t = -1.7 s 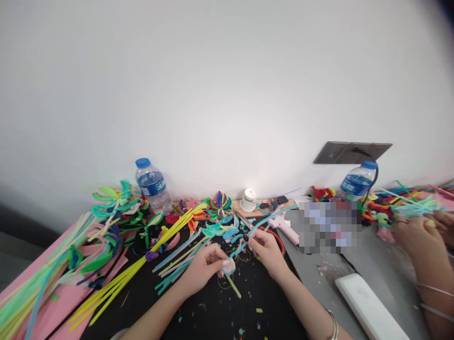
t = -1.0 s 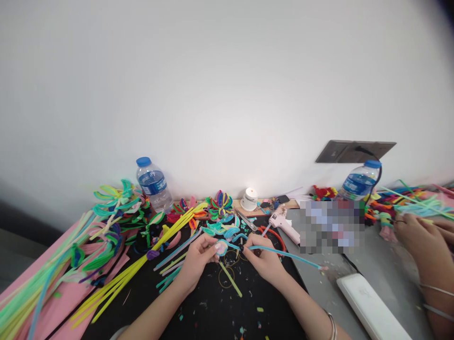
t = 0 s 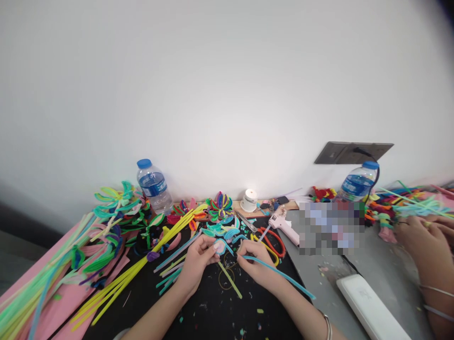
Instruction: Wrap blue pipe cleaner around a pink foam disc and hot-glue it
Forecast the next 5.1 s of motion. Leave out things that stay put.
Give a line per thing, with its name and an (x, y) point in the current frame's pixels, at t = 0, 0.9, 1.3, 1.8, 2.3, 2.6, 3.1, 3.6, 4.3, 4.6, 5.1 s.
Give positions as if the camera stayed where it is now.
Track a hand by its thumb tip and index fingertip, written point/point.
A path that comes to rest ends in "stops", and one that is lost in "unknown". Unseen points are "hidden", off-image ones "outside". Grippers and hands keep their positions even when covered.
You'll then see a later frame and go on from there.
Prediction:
pink foam disc: (219, 246) (222, 247) (224, 247) (227, 249) (227, 251) (228, 252) (228, 252) (228, 252) (228, 249) (229, 249) (226, 252)
blue pipe cleaner: (267, 265) (262, 265) (262, 263) (263, 261) (263, 256) (261, 255) (262, 258) stops
left hand: (220, 244)/(216, 244) (223, 247)/(217, 242) (226, 248)/(219, 243) (228, 250)/(220, 243) (228, 252)/(217, 236) (227, 256)/(219, 234) (223, 258)/(225, 237) (223, 256)/(223, 236) (224, 257)/(223, 234) (224, 256)/(222, 235) (213, 240)/(210, 237)
right hand: (239, 255)/(244, 263) (235, 256)/(239, 264) (233, 254)/(237, 263) (232, 253)/(235, 261) (233, 253)/(235, 260) (233, 251)/(234, 258) (232, 252)/(232, 259) (232, 252)/(232, 260) (234, 249)/(229, 254) (234, 248)/(229, 252) (232, 252)/(229, 258)

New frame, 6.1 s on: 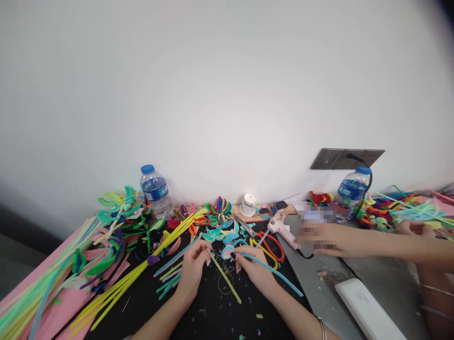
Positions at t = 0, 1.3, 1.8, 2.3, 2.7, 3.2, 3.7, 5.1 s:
pink foam disc: (228, 253) (227, 254) (225, 260) (224, 262) (227, 265) (229, 268) (229, 265) (233, 274)
blue pipe cleaner: (261, 263) (261, 264) (257, 269) (252, 252) (248, 238) (256, 240) (256, 240) (255, 236)
left hand: (210, 249)/(212, 251) (221, 256)/(222, 244) (225, 258)/(230, 255) (225, 257)/(226, 255) (231, 261)/(228, 258) (232, 264)/(230, 258) (232, 261)/(228, 256) (236, 270)/(231, 262)
right hand: (233, 253)/(232, 262) (233, 255)/(230, 260) (234, 260)/(228, 266) (234, 258)/(233, 267) (238, 254)/(245, 267) (242, 250)/(247, 267) (242, 249)/(247, 266) (243, 245)/(247, 261)

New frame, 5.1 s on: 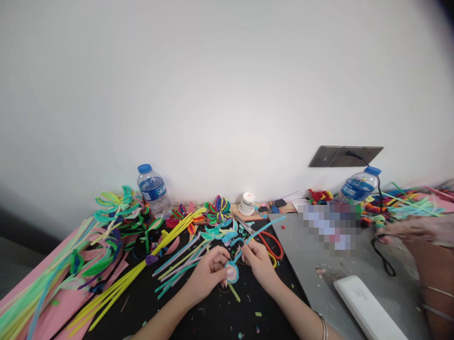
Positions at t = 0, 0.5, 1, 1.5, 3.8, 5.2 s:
pink foam disc: (231, 273) (231, 273) (232, 274) (233, 276) (217, 261) (220, 263)
blue pipe cleaner: (254, 234) (256, 233) (255, 234) (256, 235) (213, 222) (225, 224)
left hand: (234, 269)/(229, 260) (235, 270)/(229, 261) (235, 270)/(230, 262) (233, 273)/(229, 265) (219, 254)/(215, 248) (221, 254)/(219, 252)
right hand: (242, 244)/(245, 259) (243, 244)/(246, 259) (243, 243)/(246, 259) (243, 243)/(246, 259) (310, 242)/(308, 232) unknown

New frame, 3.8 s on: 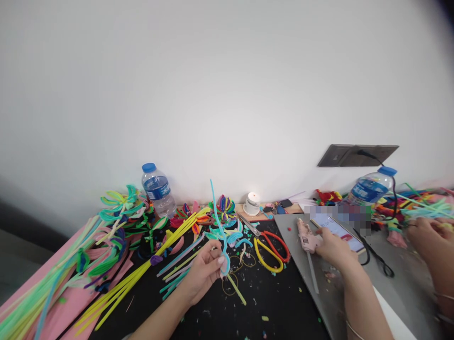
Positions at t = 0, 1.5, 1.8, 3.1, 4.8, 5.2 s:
blue pipe cleaner: (219, 223) (231, 225) stops
pink hot glue gun: (309, 240) hidden hidden (264, 252) stops

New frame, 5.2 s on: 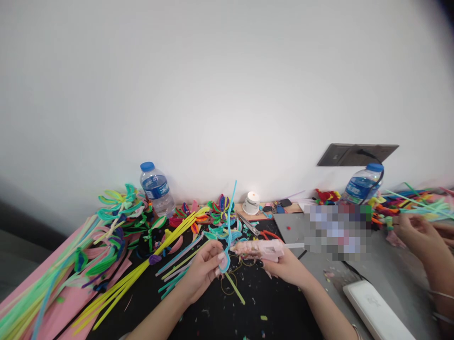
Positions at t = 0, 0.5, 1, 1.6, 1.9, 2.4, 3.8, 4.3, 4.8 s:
pink hot glue gun: (262, 248) (260, 248) (264, 246) (259, 250) (259, 251) (262, 253) (259, 252) (257, 259) (255, 259)
right hand: (258, 262)/(250, 253) (258, 259)/(250, 253) (258, 260)/(250, 251) (256, 263)/(249, 254) (257, 264)/(248, 256) (259, 267)/(250, 261) (257, 265)/(248, 256) (257, 272)/(250, 267) (255, 273)/(252, 268)

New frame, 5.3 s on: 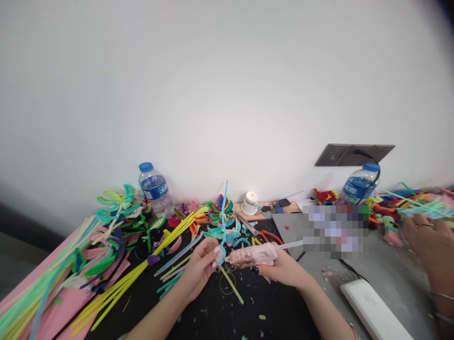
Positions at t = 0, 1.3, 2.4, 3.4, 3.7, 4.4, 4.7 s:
pink foam disc: (219, 255) (221, 260) (219, 253) (232, 272) (236, 282) (224, 255) (223, 254)
blue pipe cleaner: (223, 220) (229, 222) (220, 219) (239, 225) (256, 236) (269, 255) (267, 261)
pink hot glue gun: (255, 255) (258, 256) (258, 252) (280, 227) (287, 233) stops
left hand: (219, 248)/(218, 245) (223, 252)/(221, 250) (218, 248)/(217, 244) (233, 265)/(229, 264) (238, 275)/(236, 275) (223, 251)/(221, 246) (222, 250)/(220, 244)
right hand: (253, 269)/(245, 263) (257, 271)/(249, 265) (259, 266)/(250, 259) (271, 229)/(267, 219) (248, 247)/(252, 254) (247, 250)/(256, 260) (280, 251)/(280, 255)

